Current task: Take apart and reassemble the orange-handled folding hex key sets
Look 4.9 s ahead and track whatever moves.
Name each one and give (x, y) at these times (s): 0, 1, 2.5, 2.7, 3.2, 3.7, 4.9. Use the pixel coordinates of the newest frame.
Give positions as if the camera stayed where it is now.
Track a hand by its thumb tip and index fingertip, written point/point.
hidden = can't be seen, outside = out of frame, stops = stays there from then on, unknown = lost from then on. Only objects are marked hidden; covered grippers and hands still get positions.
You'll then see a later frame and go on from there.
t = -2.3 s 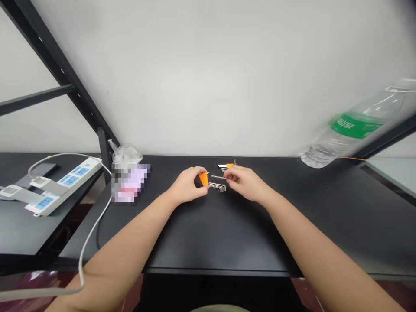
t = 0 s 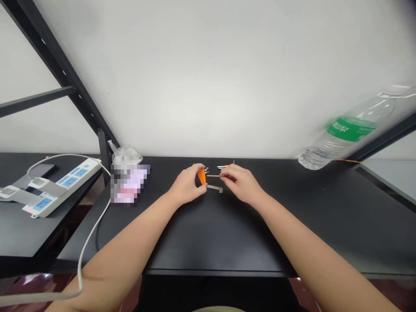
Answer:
orange hex key holder: (202, 177) (204, 180) (209, 186) (210, 187) (207, 183) (204, 179) (204, 179)
silver hex key: (215, 187) (215, 187) (215, 187) (215, 187) (215, 187) (220, 185) (215, 178)
left hand: (206, 185)/(206, 169) (208, 187)/(210, 172) (211, 192)/(217, 180) (212, 191)/(218, 182) (209, 188)/(214, 180) (206, 186)/(210, 169) (206, 185)/(211, 172)
right hand: (225, 177)/(222, 180) (224, 179)/(219, 181) (221, 183)/(219, 186) (225, 185)/(223, 187) (226, 186)/(224, 191) (229, 191)/(228, 192) (224, 181)/(217, 182)

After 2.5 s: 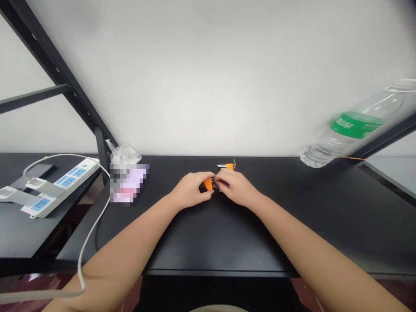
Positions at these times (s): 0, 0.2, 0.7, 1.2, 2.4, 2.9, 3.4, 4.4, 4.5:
orange hex key holder: (208, 185) (209, 186) (206, 182) (202, 178) (203, 178) (204, 179) (206, 180) (205, 177) (204, 177)
silver hex key: (216, 186) (216, 186) (216, 186) (219, 184) (213, 178) (212, 177) (213, 178) hidden hidden
thin silver hex key: hidden hidden (215, 187) (215, 187) (215, 187) (215, 187) (215, 187) (223, 184) (219, 183)
left hand: (210, 191)/(216, 179) (210, 190)/(217, 181) (207, 187)/(213, 179) (205, 185)/(209, 168) (204, 184)/(210, 171) (206, 187)/(211, 172) (208, 187)/(211, 176) (206, 186)/(209, 169) (206, 185)/(209, 169)
right hand: (220, 181)/(218, 185) (225, 183)/(222, 186) (225, 185)/(223, 189) (228, 190)/(228, 191) (223, 179)/(216, 181) (224, 181)/(215, 182) (220, 184)/(219, 186) (231, 191)/(231, 191) (227, 189)/(226, 189)

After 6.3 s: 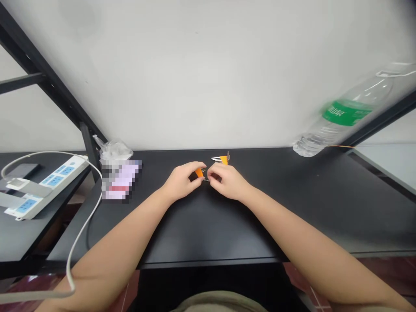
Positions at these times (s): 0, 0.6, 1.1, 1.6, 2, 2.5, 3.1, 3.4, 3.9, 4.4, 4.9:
orange hex key holder: (200, 173) (198, 169) (197, 168) (197, 169) (199, 171) (199, 172) (198, 174) (203, 178) (192, 167) (193, 167) (197, 170)
thin silver hex key: (207, 180) (207, 180) (211, 184) (208, 174) (208, 175) (208, 175) (207, 177) (208, 177) (196, 167) hidden hidden
left hand: (201, 178)/(206, 168) (201, 177)/(203, 162) (200, 176)/(202, 160) (200, 177)/(201, 159) (202, 180)/(203, 160) (201, 180)/(202, 161) (201, 183)/(205, 166) (205, 188)/(209, 170) (197, 174)/(196, 160) (197, 175)/(196, 160) (200, 179)/(202, 162)
right hand: (213, 178)/(211, 181) (218, 180)/(216, 185) (222, 187)/(220, 189) (219, 179)/(217, 180) (217, 178)/(216, 181) (219, 177)/(217, 181) (217, 179)/(211, 184) (212, 182)/(208, 189) (208, 183)/(198, 170) (218, 186)/(219, 188) (213, 181)/(210, 183)

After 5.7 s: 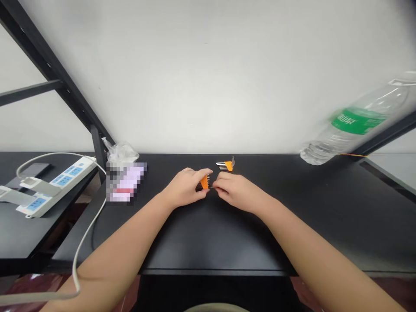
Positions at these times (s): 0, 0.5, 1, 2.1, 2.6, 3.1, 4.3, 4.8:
orange hex key holder: (205, 182) (206, 185) (200, 177) (189, 166) stops
orange hex key holder: (229, 166) (229, 166) (229, 166) (209, 181) (208, 187) (209, 187) (204, 188) (200, 187)
left hand: (207, 190)/(212, 173) (207, 192)/(215, 178) (203, 184)/(206, 171) (206, 189)/(209, 184) (211, 193)/(205, 188) (213, 196)/(207, 189) (208, 197)/(202, 188) (204, 194)/(199, 187)
right hand: (220, 189)/(217, 194) (218, 190)/(216, 195) (212, 193)/(204, 186) (217, 184)/(210, 182) (213, 183)/(211, 185) (220, 182)/(216, 182) (226, 179)/(220, 182) (230, 185)/(220, 179)

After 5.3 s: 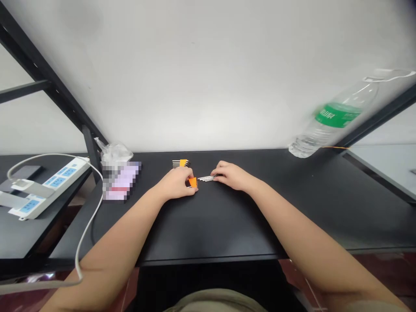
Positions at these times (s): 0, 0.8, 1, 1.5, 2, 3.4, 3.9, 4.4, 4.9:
orange hex key holder: (193, 182) (196, 184) (196, 184) (195, 184) (195, 185) (193, 174) (196, 171) (200, 174) (203, 175)
bunch of small silver hex keys: hidden (199, 185) (199, 184) (211, 180) (211, 178) (214, 181) stops
left hand: (197, 190)/(191, 183) (200, 193)/(194, 185) (198, 190)/(194, 186) (200, 192)/(193, 185) (200, 193)/(193, 185) (196, 181)/(198, 171) (196, 177)/(199, 167) (201, 182)/(204, 170) (205, 184)/(208, 167)
right hand: (217, 178)/(212, 177) (203, 188)/(201, 189) (202, 185)/(205, 189) (221, 178)/(223, 182) (223, 181)/(219, 179) (219, 174)/(218, 175) (216, 170)/(214, 173) (209, 172)/(206, 164) (205, 166)/(199, 167)

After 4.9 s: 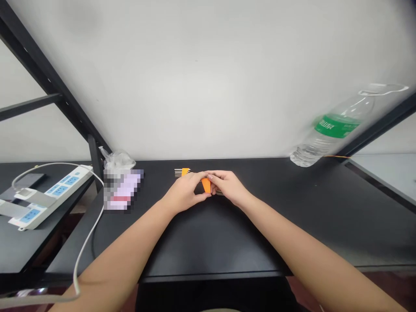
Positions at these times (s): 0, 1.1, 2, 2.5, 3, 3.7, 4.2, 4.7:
orange hex key holder: (206, 185) (207, 189) (199, 183) (199, 184) (202, 188) (205, 193) (203, 190) (200, 190)
large silver hex key: (209, 175) (208, 178) (200, 172) (201, 174) (205, 178) stops
left hand: (208, 194)/(210, 177) (208, 196)/(207, 190) (202, 191)/(202, 183) (202, 193)/(202, 188) (206, 197)/(204, 194) (207, 200)/(209, 191) (205, 198)/(200, 194) (203, 199)/(199, 193)
right hand: (208, 176)/(202, 177) (207, 177)/(205, 179) (216, 182)/(215, 183) (215, 181)/(212, 186) (216, 184)/(210, 190) (204, 201)/(194, 174) (209, 184)/(210, 192) (223, 192)/(224, 194)

